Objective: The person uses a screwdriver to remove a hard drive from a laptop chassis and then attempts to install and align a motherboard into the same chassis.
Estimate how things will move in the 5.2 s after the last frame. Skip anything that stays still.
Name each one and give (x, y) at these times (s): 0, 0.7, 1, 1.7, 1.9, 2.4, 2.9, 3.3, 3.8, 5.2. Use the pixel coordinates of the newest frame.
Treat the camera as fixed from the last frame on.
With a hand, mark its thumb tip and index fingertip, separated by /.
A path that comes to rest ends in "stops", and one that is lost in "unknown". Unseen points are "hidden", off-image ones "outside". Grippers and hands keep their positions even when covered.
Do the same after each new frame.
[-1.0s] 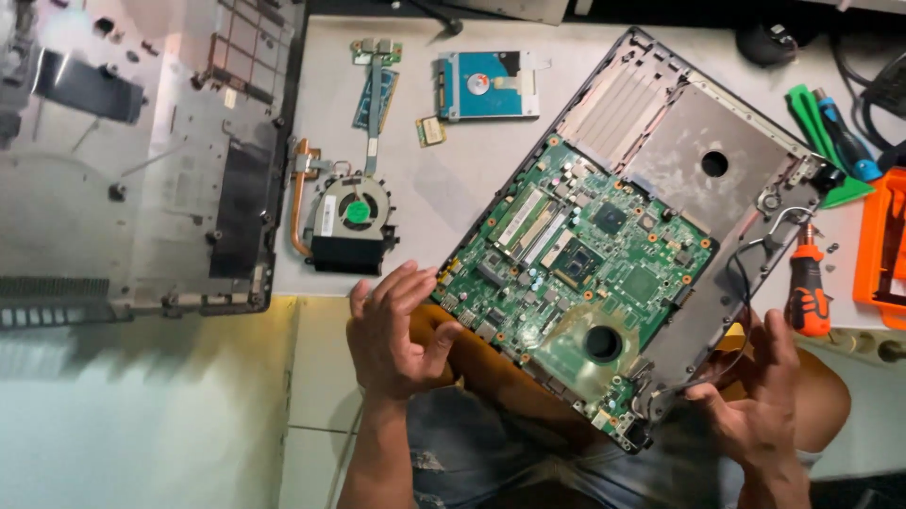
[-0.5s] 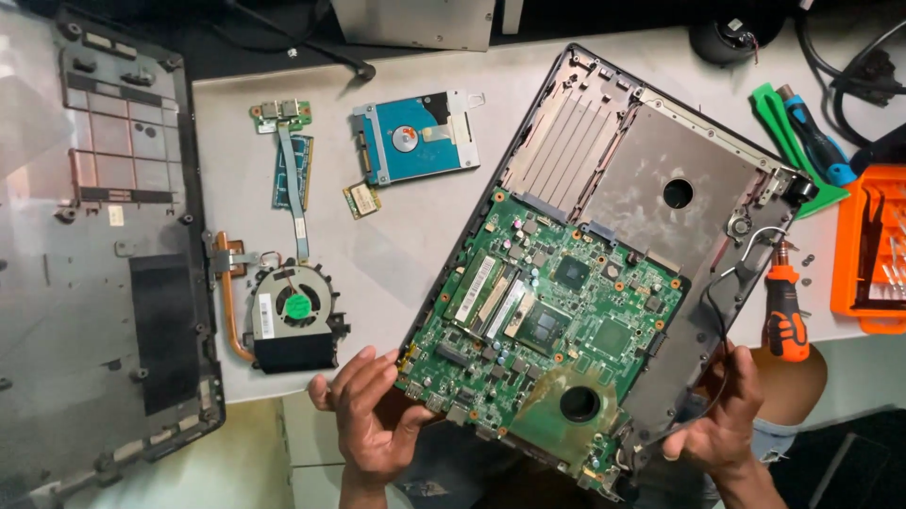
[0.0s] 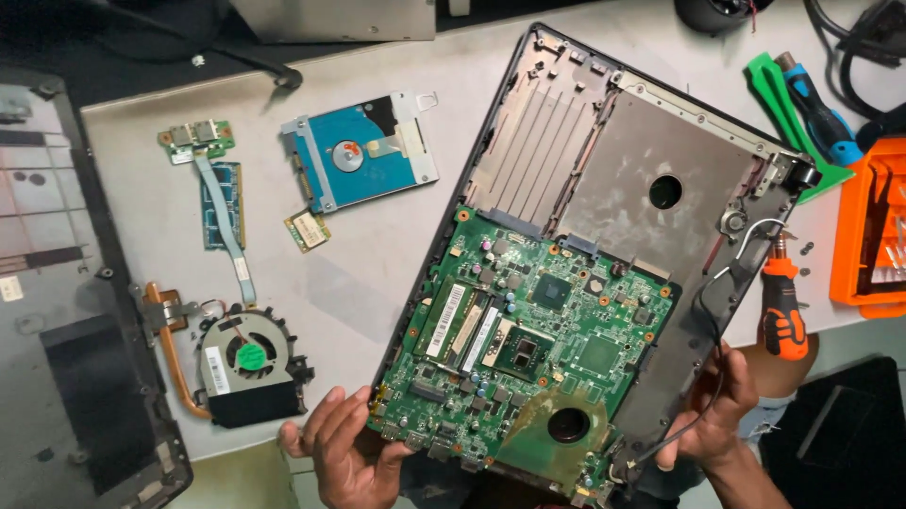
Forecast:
open laptop chassis with green motherboard: (595, 266) (588, 267) (588, 260) (567, 263) (565, 270) (555, 278) (556, 277) (562, 273) (577, 277) (580, 280)
right hand: (645, 458)/(735, 360) (658, 463)/(723, 352) (676, 442)/(726, 335) (673, 442)/(708, 349) (665, 444)/(700, 353) (652, 454)/(687, 359) (652, 456)/(688, 358) (653, 448)/(698, 347) (658, 450)/(706, 352) (648, 442)/(709, 336)

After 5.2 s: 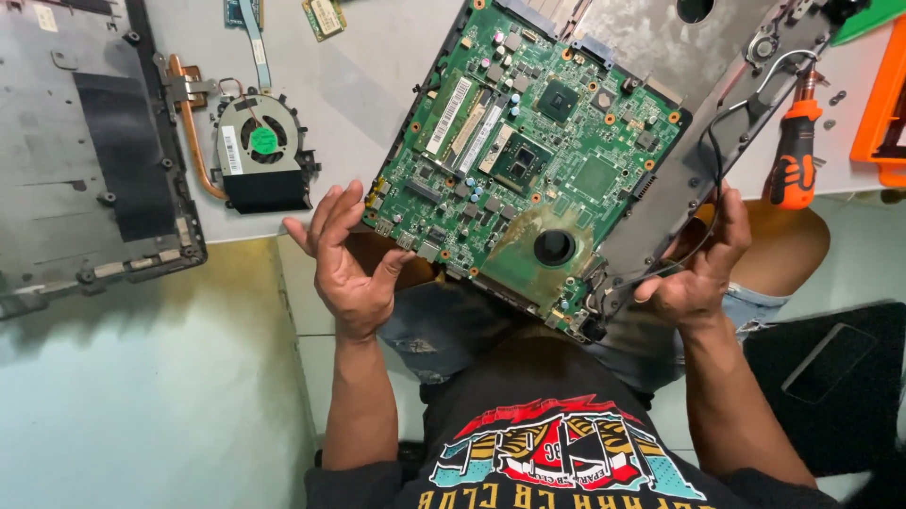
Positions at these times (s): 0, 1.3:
left hand: (411, 245)/(367, 212) (397, 246)/(342, 212)
right hand: (636, 300)/(727, 193) (642, 277)/(736, 184)

